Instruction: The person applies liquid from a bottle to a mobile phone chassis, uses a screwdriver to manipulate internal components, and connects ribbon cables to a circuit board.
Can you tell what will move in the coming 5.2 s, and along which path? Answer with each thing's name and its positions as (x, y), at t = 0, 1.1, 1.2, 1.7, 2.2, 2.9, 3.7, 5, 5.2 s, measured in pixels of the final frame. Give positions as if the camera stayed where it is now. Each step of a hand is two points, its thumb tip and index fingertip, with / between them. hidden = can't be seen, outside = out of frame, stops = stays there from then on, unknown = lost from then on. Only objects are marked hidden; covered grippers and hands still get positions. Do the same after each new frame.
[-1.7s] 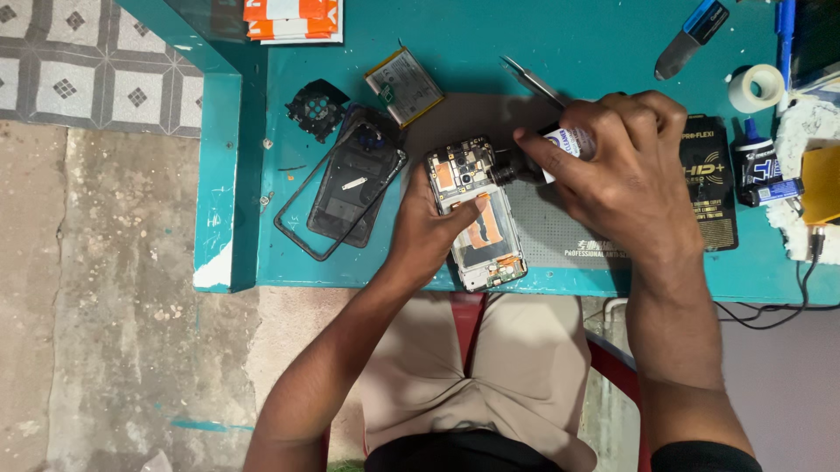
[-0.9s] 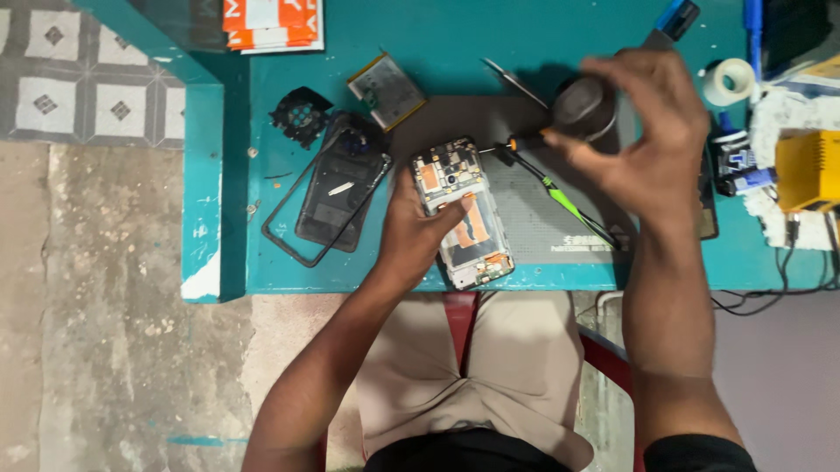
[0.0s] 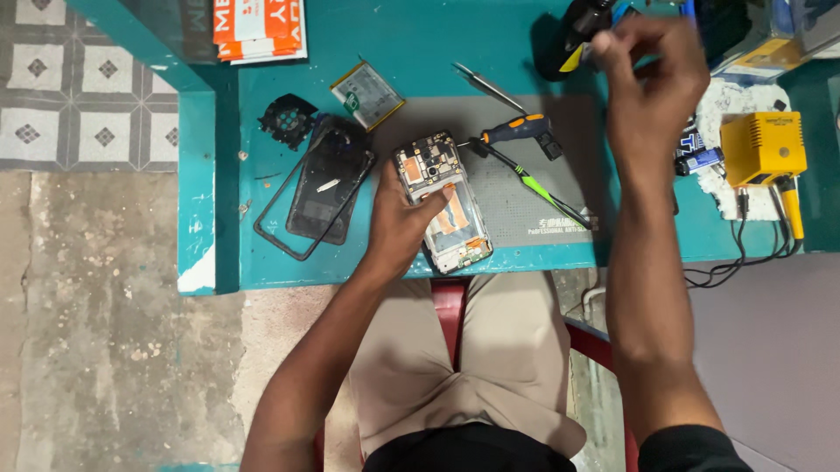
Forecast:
green and black cleaning brush: (533, 185) (526, 157) (525, 156) (516, 155) (518, 157) (512, 158) (519, 138) (540, 131) (519, 144)
left hand: (448, 192)/(427, 155) (449, 187)/(430, 152) (450, 189)/(431, 152) (451, 188)/(432, 154) (448, 189)/(430, 152) (426, 165)/(428, 150) stops
right hand: (595, 38)/(616, 33) (479, 174)/(457, 151) (474, 173)/(456, 153) (482, 170)/(451, 160) (481, 173)/(458, 163) (465, 168)/(462, 150) (458, 169)/(458, 154) (484, 139)/(484, 124) (463, 162)/(461, 149)

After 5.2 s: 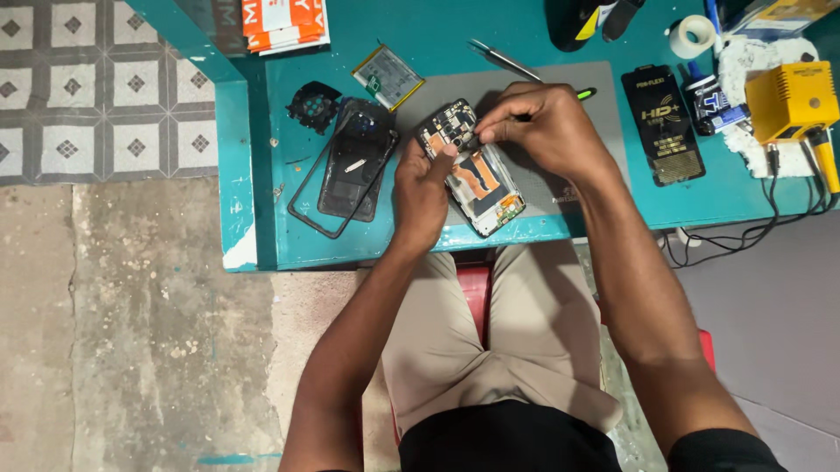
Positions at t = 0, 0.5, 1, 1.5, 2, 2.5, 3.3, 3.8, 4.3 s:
green and black cleaning brush: (535, 115) (530, 113) (536, 112) (539, 112) (557, 120) (531, 113) (538, 117) (549, 107) (562, 120)
right hand: (483, 138)/(481, 126) (478, 136)/(476, 124) (482, 130)/(479, 122) (482, 128)/(478, 126) (499, 135)/(501, 123) (481, 141)/(479, 122) (484, 142)/(483, 130) (491, 133)/(492, 122) (514, 126)/(516, 123)

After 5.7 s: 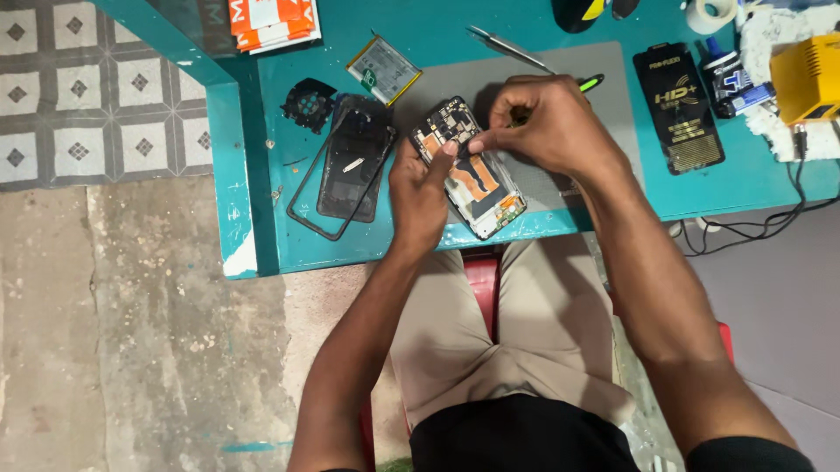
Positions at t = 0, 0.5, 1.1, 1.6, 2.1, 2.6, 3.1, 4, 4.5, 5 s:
green and black cleaning brush: (533, 114) (532, 115) (551, 112) (537, 114) (537, 114) (530, 123) (530, 126) (567, 127) (600, 104) (594, 99)
left hand: (450, 145)/(446, 134) (450, 145)/(448, 134) (452, 146)/(444, 135) (455, 148)/(451, 138) (449, 146)/(444, 136) (450, 148)/(445, 135) (449, 152)/(446, 139) (455, 151)/(451, 139) (468, 163)/(459, 147) (460, 158)/(463, 141)
right hand: (474, 144)/(505, 129) (479, 142)/(501, 132) (498, 132)/(525, 126) (484, 137)/(509, 128) (480, 135)/(502, 127) (474, 153)/(500, 137) (475, 155)/(503, 143) (530, 121)/(546, 117) (584, 84)/(584, 71) (586, 21)/(596, 8)

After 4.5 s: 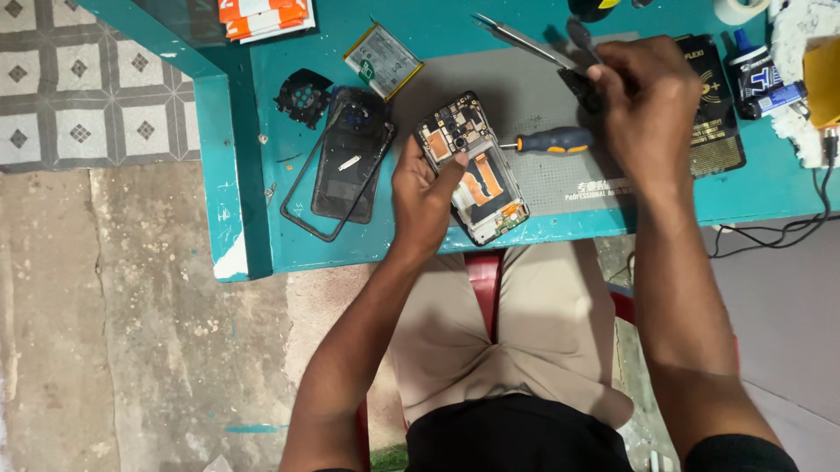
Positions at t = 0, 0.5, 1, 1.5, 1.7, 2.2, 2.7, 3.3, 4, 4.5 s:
opened phone chassis: (472, 168) (479, 162) (470, 134) stops
dark bottle with label: (593, 9) outside outside (476, 13) (467, 19) (455, 16) (460, 19) (460, 16) (497, 6) (492, 13)
left hand: (464, 155)/(455, 135) (455, 148)/(459, 128) (443, 131)/(447, 112) (459, 149)/(447, 111) (461, 149)/(445, 105) (460, 152)/(448, 109) (461, 151)/(449, 109) (460, 152)/(448, 110) (457, 138)/(446, 110) (471, 135)/(443, 103)
right hand: (599, 68)/(601, 53) outside (539, 65)/outside (529, 77)/(510, 50) (532, 78)/(497, 69) (510, 83)/(482, 79) (510, 88)/(480, 82) (507, 90)/(481, 84) (549, 79)/(529, 31) (555, 80)/(516, 56)

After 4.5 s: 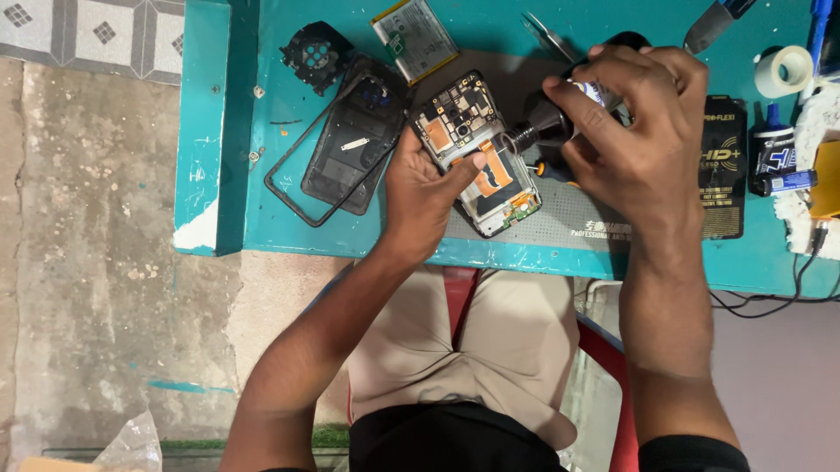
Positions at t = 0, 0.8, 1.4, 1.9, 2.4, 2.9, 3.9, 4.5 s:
dark bottle with label: (580, 100) (582, 89) (582, 89) (580, 91) (580, 91) (582, 90) (747, 29) (743, 36)
green and black cleaning brush: (639, 127) (639, 127) (639, 127) (639, 127) (639, 127) (639, 127) (639, 127) (666, 111)
left hand: (482, 159)/(459, 113) (482, 160)/(459, 115) (483, 159)/(459, 112) (484, 158)/(461, 114) (483, 159)/(460, 114) (484, 158)/(459, 113) (477, 152)/(458, 108) (445, 151)/(456, 123)
right hand: (588, 124)/(558, 94) (585, 119)/(546, 99) (574, 113)/(545, 101) (571, 113)/(544, 101) (571, 110)/(544, 101) (574, 111)/(545, 101) (703, 12)/outside (651, 98)/(674, 96)

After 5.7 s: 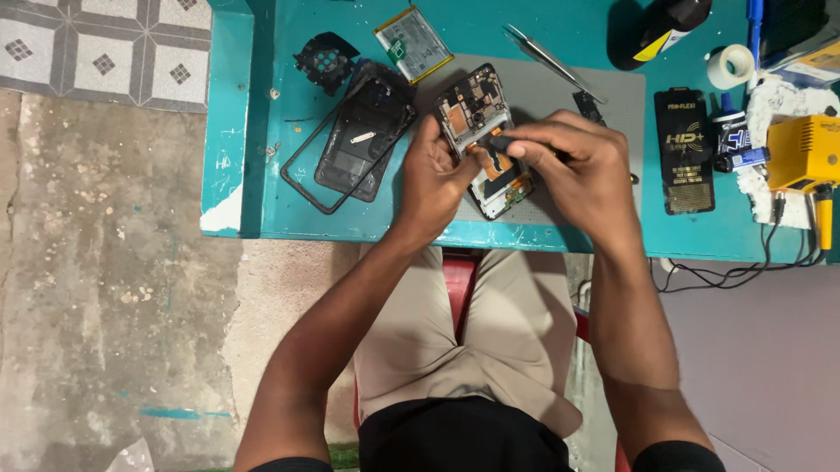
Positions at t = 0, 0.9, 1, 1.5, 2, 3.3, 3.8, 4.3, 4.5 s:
green and black cleaning brush: (564, 157) (557, 158) (555, 162) (555, 161) (561, 158) (550, 182) (597, 162) (577, 164) (578, 139)
left hand: (487, 152)/(472, 120) (476, 155)/(475, 120) (473, 157)/(475, 120) (467, 132)/(469, 119) (470, 135)/(468, 117) (469, 139)/(468, 121) (486, 134)/(475, 117) (491, 139)/(474, 120) (490, 139)/(476, 118)
right hand: (510, 147)/(509, 129) (501, 153)/(502, 136) (498, 156)/(498, 139) (507, 149)/(501, 144) (513, 154)/(495, 146) (495, 173)/(497, 162) (562, 146)/(568, 137) (530, 154)/(536, 137) (528, 148)/(523, 140)

